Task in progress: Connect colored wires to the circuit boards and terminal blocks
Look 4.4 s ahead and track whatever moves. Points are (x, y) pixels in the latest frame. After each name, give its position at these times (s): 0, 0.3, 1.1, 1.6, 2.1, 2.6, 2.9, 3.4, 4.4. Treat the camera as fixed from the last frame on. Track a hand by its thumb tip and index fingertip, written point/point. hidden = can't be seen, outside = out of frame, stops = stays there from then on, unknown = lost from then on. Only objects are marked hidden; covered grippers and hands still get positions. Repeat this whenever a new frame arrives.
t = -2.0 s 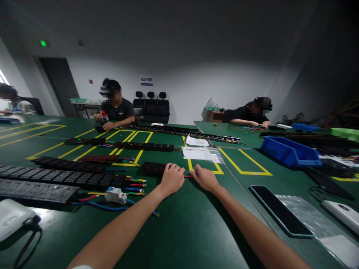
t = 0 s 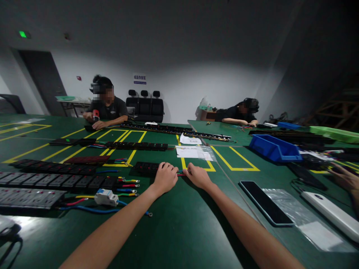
right hand: (184, 170)/(189, 171) (184, 170)/(189, 171) (184, 170)/(189, 171) (188, 170)/(193, 169) (253, 198)/(264, 189) (253, 195)/(260, 185) (274, 192)/(287, 207) (271, 205)/(297, 213) (240, 183)/(259, 190)

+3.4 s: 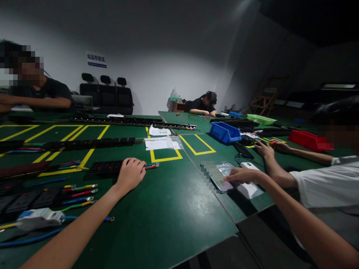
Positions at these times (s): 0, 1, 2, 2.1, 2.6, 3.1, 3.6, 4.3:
left hand: (145, 168)/(147, 166) (146, 167)/(147, 165) (142, 166)/(139, 158) (141, 167)/(139, 158) (142, 167)/(139, 156) (142, 167)/(142, 158) stops
right hand: (222, 179)/(237, 181) (200, 168)/(214, 170) (160, 163)/(162, 163) (160, 163)/(162, 164) (158, 165)/(161, 164) (159, 164)/(162, 163) (159, 164)/(162, 161) (159, 164)/(160, 158)

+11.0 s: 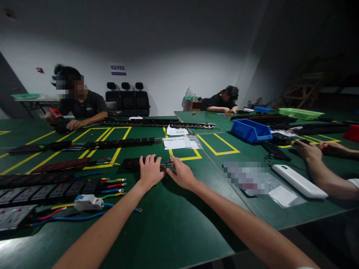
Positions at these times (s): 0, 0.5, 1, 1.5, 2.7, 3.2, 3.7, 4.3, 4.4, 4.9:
right hand: (168, 170)/(168, 155) (177, 160)/(179, 158) (172, 165)/(170, 155) (164, 182)/(156, 166) (177, 164)/(178, 156) (175, 166)/(175, 163) (176, 162)/(175, 159) (177, 164)/(175, 165) stops

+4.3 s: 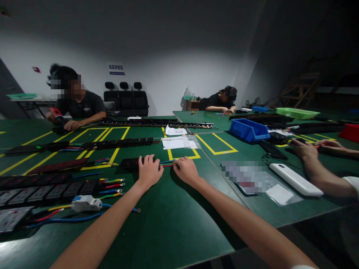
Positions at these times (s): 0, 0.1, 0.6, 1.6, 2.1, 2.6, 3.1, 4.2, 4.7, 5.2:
right hand: (175, 164)/(174, 165) (175, 164)/(174, 166) (175, 164)/(173, 164) (175, 165)/(174, 161) (175, 165)/(174, 162) (176, 165)/(175, 165) (175, 162)/(173, 160) (178, 155)/(175, 158) (179, 155)/(181, 166) (180, 153)/(181, 164)

